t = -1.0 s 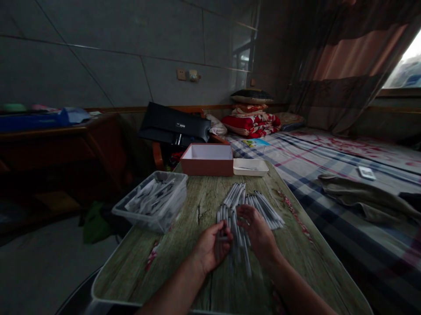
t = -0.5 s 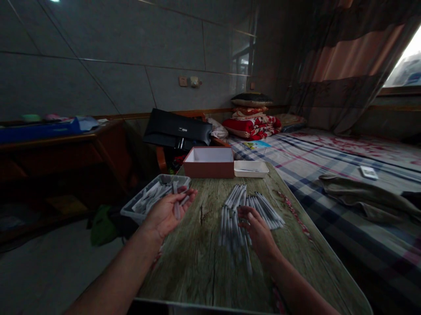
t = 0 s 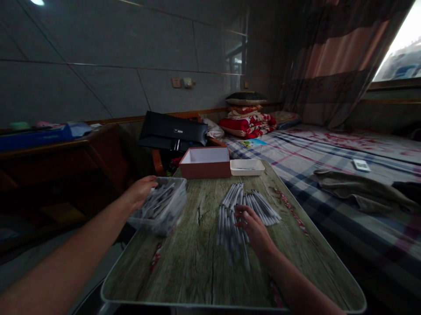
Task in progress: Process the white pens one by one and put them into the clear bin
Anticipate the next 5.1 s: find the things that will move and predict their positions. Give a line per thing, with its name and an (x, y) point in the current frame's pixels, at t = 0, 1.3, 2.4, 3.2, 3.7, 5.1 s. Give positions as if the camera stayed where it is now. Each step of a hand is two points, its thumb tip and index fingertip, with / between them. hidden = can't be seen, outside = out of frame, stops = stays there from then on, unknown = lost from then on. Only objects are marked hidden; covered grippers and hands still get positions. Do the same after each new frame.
white pen: hidden (226, 200) (246, 215) (225, 220) (223, 220) (222, 240)
left hand: (161, 186)/(162, 179) (228, 198)/(226, 194) (240, 230)/(237, 216) (226, 218)/(232, 219) (226, 220)/(231, 219) (228, 227)/(230, 220)
right hand: (245, 213)/(238, 210) (258, 206)/(251, 205) (242, 212)/(238, 218) (230, 226)/(226, 232) (227, 225)/(223, 231) (240, 212)/(242, 224)

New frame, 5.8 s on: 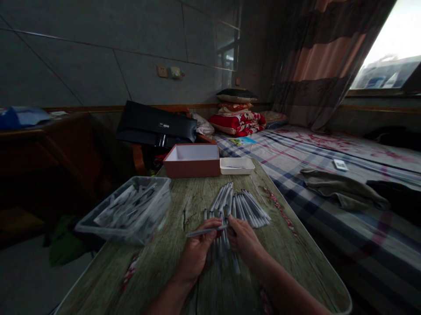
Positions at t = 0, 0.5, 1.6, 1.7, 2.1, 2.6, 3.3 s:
left hand: (216, 231)/(219, 225) (207, 223)/(210, 223) (207, 222)/(209, 222) (207, 222)/(209, 222) (207, 223)/(210, 222) (208, 224)/(210, 224) (202, 221)/(202, 218)
right hand: (229, 215)/(232, 232) (226, 221)/(224, 225) (223, 227)/(224, 227) (225, 223)/(223, 228) (225, 222)/(223, 229) (224, 221)/(225, 225) (220, 227)/(223, 237)

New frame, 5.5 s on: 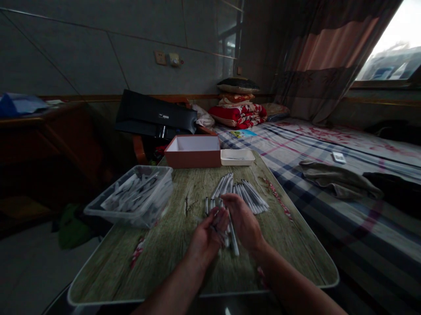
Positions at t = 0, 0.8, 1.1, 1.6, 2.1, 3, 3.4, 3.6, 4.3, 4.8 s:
white pen: (218, 229) (207, 229) (209, 232) (138, 181) (128, 187) (130, 188) hidden hidden hidden hidden
white pen: hidden hidden hidden hidden hidden (226, 217) (230, 215) (226, 212) (218, 215) (211, 214)
left hand: (214, 215)/(215, 209) (210, 215)/(210, 211) (216, 220)/(218, 216) (157, 182)/(157, 177) (131, 182)/(133, 179) (134, 187)/(132, 184) (129, 186)/(129, 189) (158, 185)/(158, 178) (224, 212)/(227, 214) (217, 211)/(221, 221)
right hand: (237, 201)/(228, 198) (232, 237)/(229, 235) (227, 224)/(224, 216) (238, 241)/(231, 234) (243, 240)/(232, 229) (245, 242)/(233, 228) (244, 237)/(232, 219) (233, 227)/(228, 210) (229, 232)/(221, 228) (219, 221)/(222, 234)

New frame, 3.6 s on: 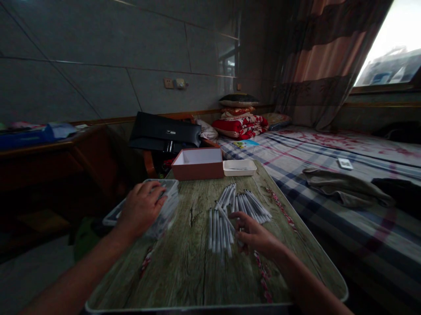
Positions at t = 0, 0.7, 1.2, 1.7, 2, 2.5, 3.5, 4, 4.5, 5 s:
white pen: (228, 221) (220, 225) (214, 224) (215, 223) (214, 222) (215, 222) (212, 245) (214, 233) (209, 220) (209, 219)
left hand: (165, 196)/(165, 191) (225, 221)/(229, 223) (218, 220)/(223, 230) (219, 222)/(223, 227) (219, 222)/(220, 222) (217, 221)/(222, 222) (221, 232)/(221, 226) (215, 228)/(218, 224) (209, 217)/(211, 217) (211, 216)/(212, 217)
right hand: (235, 236)/(230, 220) (231, 241)/(223, 237) (220, 230)/(224, 243) (221, 231)/(220, 240) (219, 230)/(211, 220) (222, 232)/(212, 222) (230, 215)/(233, 229) (231, 214)/(237, 228) (226, 220)/(229, 221) (229, 218)/(230, 221)

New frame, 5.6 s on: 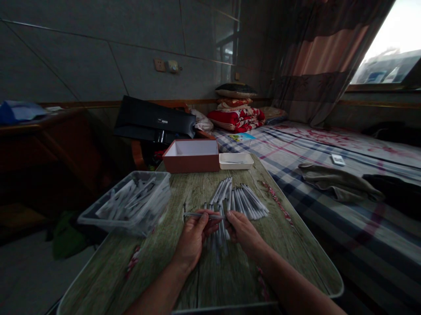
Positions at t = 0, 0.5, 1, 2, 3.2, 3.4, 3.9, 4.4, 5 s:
white pen: (205, 215) (204, 215) (201, 214) (208, 228) (213, 245) (210, 247) (146, 197) (138, 193) (119, 208)
left hand: (208, 213)/(210, 214) (207, 212)/(208, 213) (203, 211)/(205, 212) (206, 215)/(208, 218) (212, 225)/(216, 222) (208, 222)/(211, 225) (157, 191)/(160, 187) (152, 184)/(152, 177) (113, 216)/(113, 213)
right hand: (226, 212)/(228, 224) (223, 217)/(225, 220) (226, 222)/(229, 221) (218, 235)/(218, 235) (242, 209)/(226, 215) (249, 204)/(237, 208) (243, 204)/(239, 208) (239, 206)/(238, 210) (236, 209)/(237, 211)

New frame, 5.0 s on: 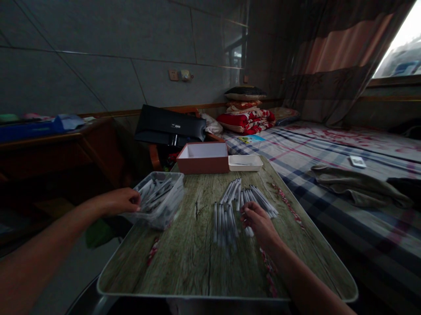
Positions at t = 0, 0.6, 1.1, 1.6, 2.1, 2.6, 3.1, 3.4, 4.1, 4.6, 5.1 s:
white pen: (215, 222) (215, 222) (215, 222) (215, 222) (211, 213) (228, 211) (230, 205) (227, 207) (221, 210) (222, 222) (221, 222)
left hand: (138, 210)/(138, 207) (138, 200)/(140, 196) unknown
right hand: (244, 209)/(246, 211) (244, 210)/(246, 210) (245, 209)/(247, 209) (248, 208)/(249, 209) (247, 207)/(248, 207) (234, 220)/(229, 223) (233, 216)/(227, 208) (232, 216)/(224, 209) (230, 221)/(221, 222) (237, 212)/(238, 223) (241, 206)/(244, 221)

